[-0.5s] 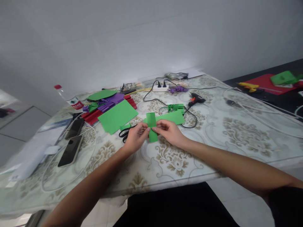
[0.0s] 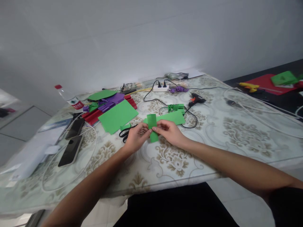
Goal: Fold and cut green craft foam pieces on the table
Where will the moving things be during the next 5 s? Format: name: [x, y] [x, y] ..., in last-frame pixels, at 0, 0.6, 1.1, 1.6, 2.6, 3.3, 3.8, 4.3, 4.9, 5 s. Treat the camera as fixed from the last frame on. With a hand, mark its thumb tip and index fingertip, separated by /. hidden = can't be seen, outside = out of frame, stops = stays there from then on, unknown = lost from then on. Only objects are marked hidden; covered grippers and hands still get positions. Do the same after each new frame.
small green foam strip: [152, 128] [152, 128] [151, 129] [152, 129] [152, 129] [151, 127] [152, 129] [150, 123] [152, 122] [153, 122]

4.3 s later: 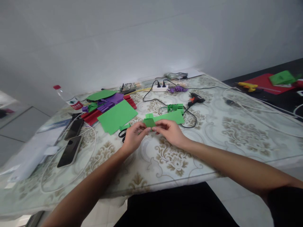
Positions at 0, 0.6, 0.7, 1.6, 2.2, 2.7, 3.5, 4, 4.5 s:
small green foam strip: [150, 123] [152, 122] [152, 122] [151, 123] [151, 127] [152, 128] [154, 130] stops
left hand: [151, 129]/[147, 130] [151, 129]/[148, 128] [151, 128]/[148, 128] [152, 128]/[146, 129] [149, 129]/[149, 125] [148, 128]/[147, 128] [154, 137]/[151, 126] [155, 138]/[150, 127] [154, 138]/[150, 128]

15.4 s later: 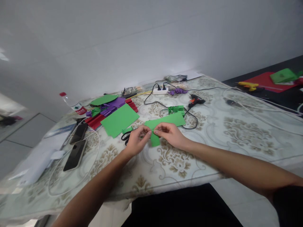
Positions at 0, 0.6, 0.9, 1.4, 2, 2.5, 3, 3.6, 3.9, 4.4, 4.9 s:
small green foam strip: [155, 137] [155, 139] [155, 140] [154, 138] [154, 138] [154, 138] [154, 136] [152, 133] [152, 132] stops
right hand: [152, 132]/[155, 132] [152, 133]/[155, 134] [152, 134]/[154, 135] [152, 133]/[155, 133] [152, 133]/[155, 133] [152, 134]/[155, 133] [153, 131]/[154, 130] [153, 131]/[155, 129] [153, 130]/[156, 128] [155, 127]/[155, 128] [156, 125]/[156, 128]

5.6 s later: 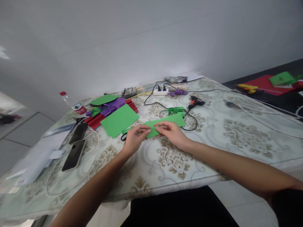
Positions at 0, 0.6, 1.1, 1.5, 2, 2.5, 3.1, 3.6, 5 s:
right hand: [155, 128]/[154, 127] [155, 128]/[154, 130] [153, 128]/[154, 132] [154, 130]/[156, 133] [153, 130]/[158, 134] [152, 133]/[157, 130] [153, 135]/[152, 131] [153, 135]/[152, 131] [153, 138]/[151, 138]

